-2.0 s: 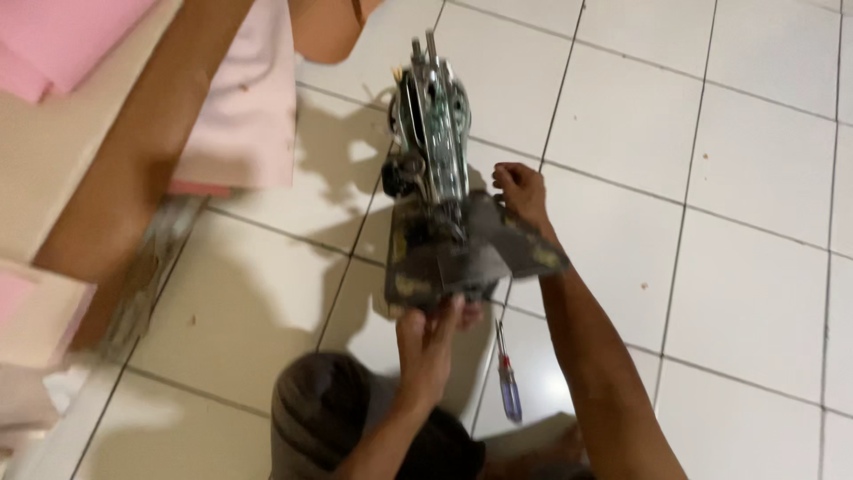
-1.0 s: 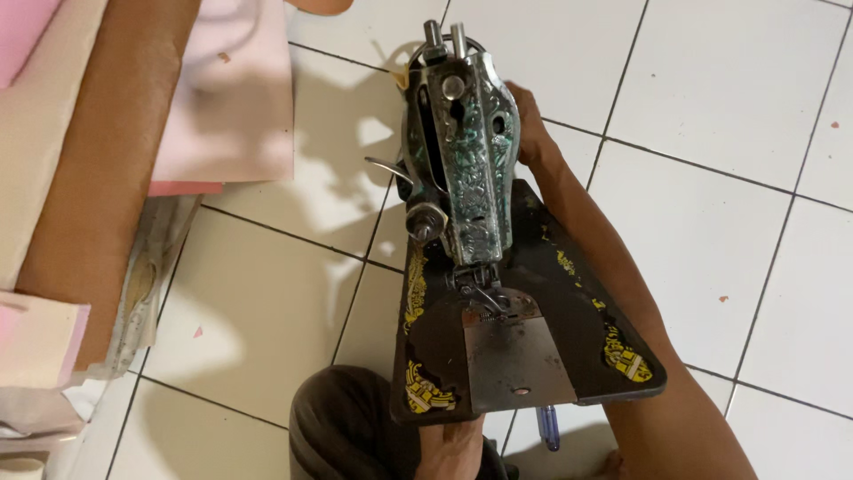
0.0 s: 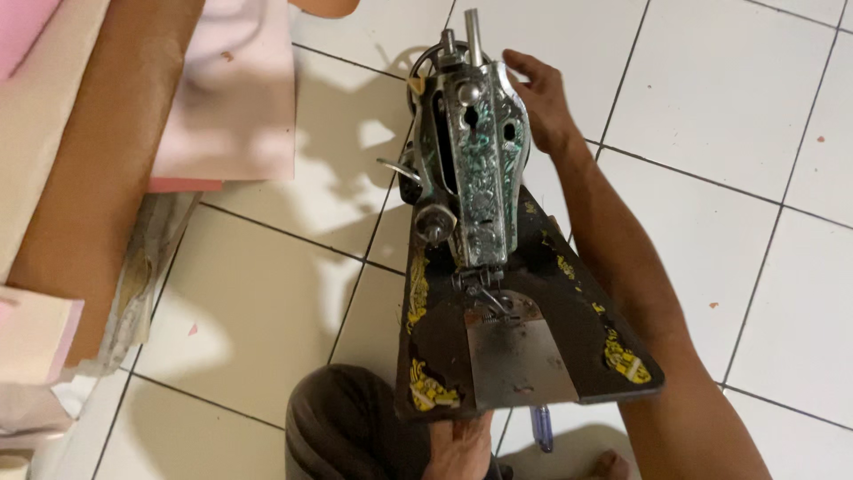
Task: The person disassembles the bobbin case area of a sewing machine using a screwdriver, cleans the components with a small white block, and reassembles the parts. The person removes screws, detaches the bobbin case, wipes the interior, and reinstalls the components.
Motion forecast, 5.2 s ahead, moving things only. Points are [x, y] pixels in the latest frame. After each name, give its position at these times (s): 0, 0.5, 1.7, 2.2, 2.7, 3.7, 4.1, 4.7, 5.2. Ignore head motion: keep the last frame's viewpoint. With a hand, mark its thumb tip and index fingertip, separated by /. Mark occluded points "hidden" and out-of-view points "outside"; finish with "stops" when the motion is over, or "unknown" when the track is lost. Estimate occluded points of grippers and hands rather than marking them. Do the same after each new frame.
black vintage sewing machine: [486, 253] [484, 217] [503, 290] [503, 290] [503, 290] [503, 290] [503, 290] [503, 290] [483, 280]
dark metal shuttle race ring: hidden [510, 366] outside outside outside outside [517, 453] [524, 392] [568, 357]
small shiny metal shuttle hook: hidden [507, 365] outside outside [624, 462] [616, 341] [632, 391] stops
left hand: [483, 370]/[502, 380] [497, 394]/[514, 382] outside outside outside outside outside/[493, 397] [522, 430]/[486, 355] [413, 378]/[423, 313]
right hand: [498, 71]/[504, 55] [609, 219]/[602, 210] outside outside outside [613, 339]/[618, 334] outside/[544, 461] [553, 395]/[541, 373] [585, 344]/[588, 334]

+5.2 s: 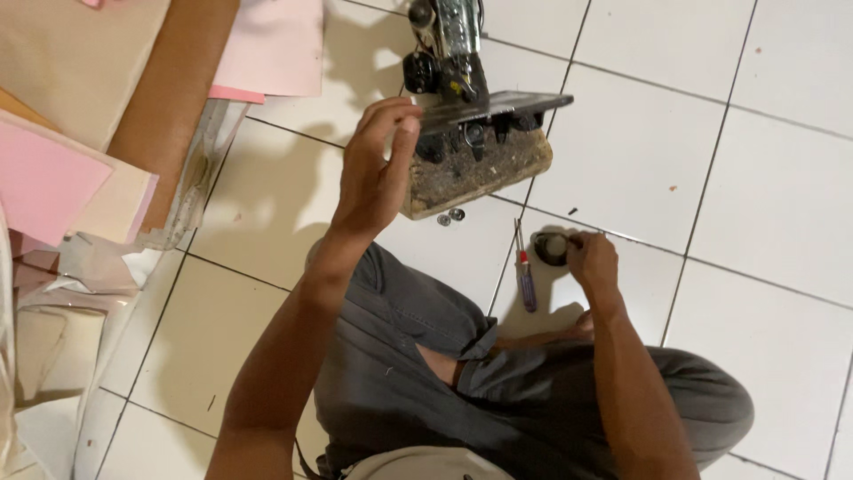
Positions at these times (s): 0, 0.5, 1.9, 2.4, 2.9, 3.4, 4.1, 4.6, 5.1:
black vintage sewing machine: [460, 80] [463, 72] [469, 79] [479, 110] [474, 119] [469, 118] [456, 115] [456, 108] [466, 81]
left hand: [410, 118]/[419, 107] [419, 89]/[428, 77] [470, 170]/[446, 151] [471, 162]/[443, 136] [468, 147]/[433, 129] [469, 145]/[436, 124] [459, 162]/[433, 132] [458, 158]/[424, 133] [464, 141]/[433, 116]
right hand: [566, 236]/[569, 231] [549, 118]/[561, 74] [522, 74]/[521, 75] [482, 43]/[488, 30] [502, 21]/[481, 48] [481, 25]/[484, 18] [479, 43]/[478, 36] [470, 67]/[480, 18] [453, 70]/[456, 48]

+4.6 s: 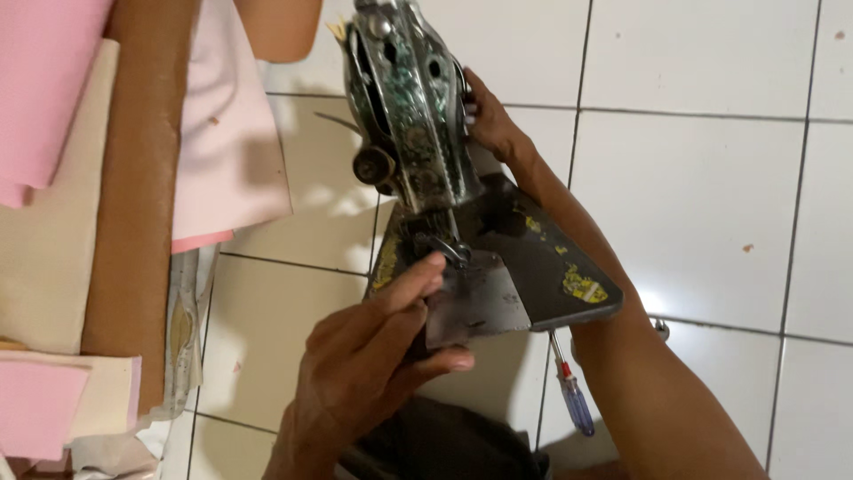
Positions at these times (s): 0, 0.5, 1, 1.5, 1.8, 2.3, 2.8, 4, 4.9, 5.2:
black vintage sewing machine: [453, 207] [455, 190] [454, 209] [449, 220] [447, 219] [441, 224] stops
dark metal shuttle race ring: [596, 357] [596, 357] [596, 357] [596, 357] [596, 357] [596, 357] [596, 357] [596, 357] outside outside
left hand: [469, 354]/[414, 329] [473, 340]/[422, 302] [468, 368]/[417, 329] [463, 381]/[415, 344] [460, 380]/[411, 346] [455, 385]/[408, 352] [452, 386]/[406, 353] [536, 405]/[533, 404] outside/[590, 465] outside
right hand: [459, 117]/[459, 55] [439, 139]/[437, 104] [467, 106]/[465, 89] [457, 101]/[449, 84] [450, 122]/[442, 94] [459, 98]/[454, 84] [451, 98]/[449, 94] [666, 385]/[669, 367] [610, 471]/[620, 456] outside

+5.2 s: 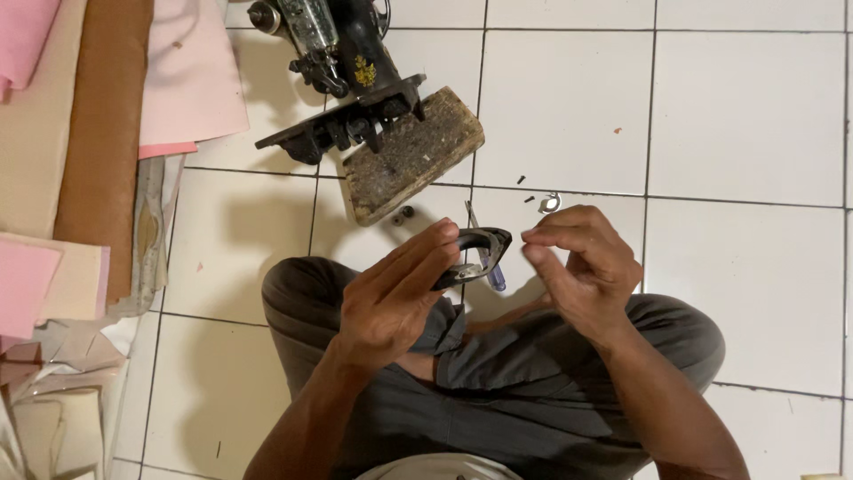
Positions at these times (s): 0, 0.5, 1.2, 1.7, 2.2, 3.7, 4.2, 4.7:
dark metal shuttle race ring: [472, 255] [497, 279] [506, 296] [474, 247] [462, 242] [453, 233] [479, 219] [437, 261]
left hand: [457, 278]/[454, 242] [463, 289]/[483, 266] [472, 314]/[490, 282] [466, 261]/[454, 215] [475, 273]/[443, 200] [417, 208]/[467, 214] [466, 229]/[476, 229] [417, 253]/[421, 240]
right hand: [528, 248]/[534, 237] [514, 302]/[508, 287] [527, 312]/[535, 282] [515, 247]/[501, 227] [500, 246]/[487, 233] [500, 251]/[503, 226] [512, 222]/[503, 202] [609, 248]/[617, 238]

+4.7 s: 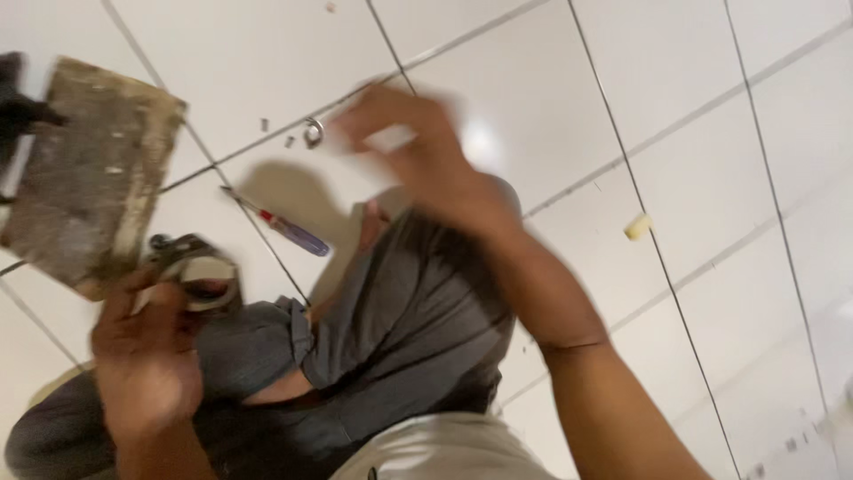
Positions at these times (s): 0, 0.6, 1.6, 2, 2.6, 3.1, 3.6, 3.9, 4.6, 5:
dark metal shuttle race ring: [203, 277] [94, 295] [63, 322] [187, 307] [169, 336] [76, 332] [67, 346] [201, 312] [98, 160] [69, 169]
small off-white block: [638, 227] [638, 227] [154, 239] [138, 291] [126, 238] [192, 246] [152, 274] [250, 285] [239, 77] [231, 69]
left hand: [168, 287]/[167, 266] [135, 289]/[148, 246] [86, 298]/[114, 273] [129, 267]/[202, 246] [145, 274]/[227, 270] [135, 319]/[179, 274] [166, 315]/[188, 300] [223, 296]/[248, 289] [122, 167]/[99, 166] [142, 222]/[126, 212]
right hand: [359, 154]/[358, 139] [596, 113]/[598, 100] [212, 210]/[202, 203] [201, 288]/[175, 273] [197, 224]/[178, 222] [220, 211]/[207, 215] [210, 266]/[178, 251] [262, 235]/[252, 240] [298, 34]/[296, 50] [303, 38]/[297, 56]

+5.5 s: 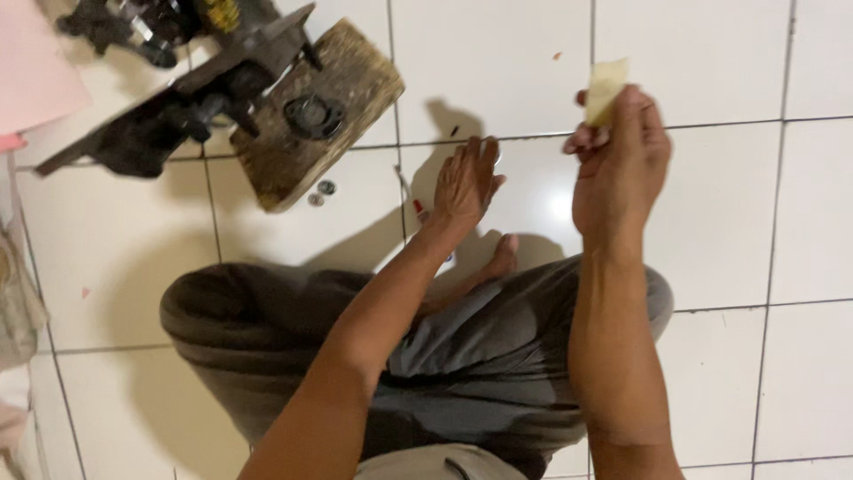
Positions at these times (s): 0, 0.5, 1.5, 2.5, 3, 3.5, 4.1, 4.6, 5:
small shiny metal shuttle hook: [494, 155] [474, 92] [473, 150] [438, 161] [444, 168] [443, 172] [426, 201] [418, 204] [411, 206]
small off-white block: [606, 91] [648, 84] [503, 121] [524, 139] [491, 151] [468, 185] [465, 154] [435, 182] [479, 161]
left hand: [499, 175]/[493, 152] [465, 131]/[457, 134] [466, 166]/[472, 133] [412, 166]/[428, 138] [418, 168]/[424, 156] [432, 184]/[436, 176] [426, 199]/[433, 172] [422, 220]/[416, 184] [403, 209]/[406, 172]
right hand: [635, 88]/[606, 102] [679, 85]/[646, 89] [532, 110]/[502, 119] [519, 149]/[504, 124] [493, 158]/[487, 135] [462, 197]/[469, 177] [468, 164]/[467, 141] [438, 198]/[431, 173] [474, 175]/[473, 156]

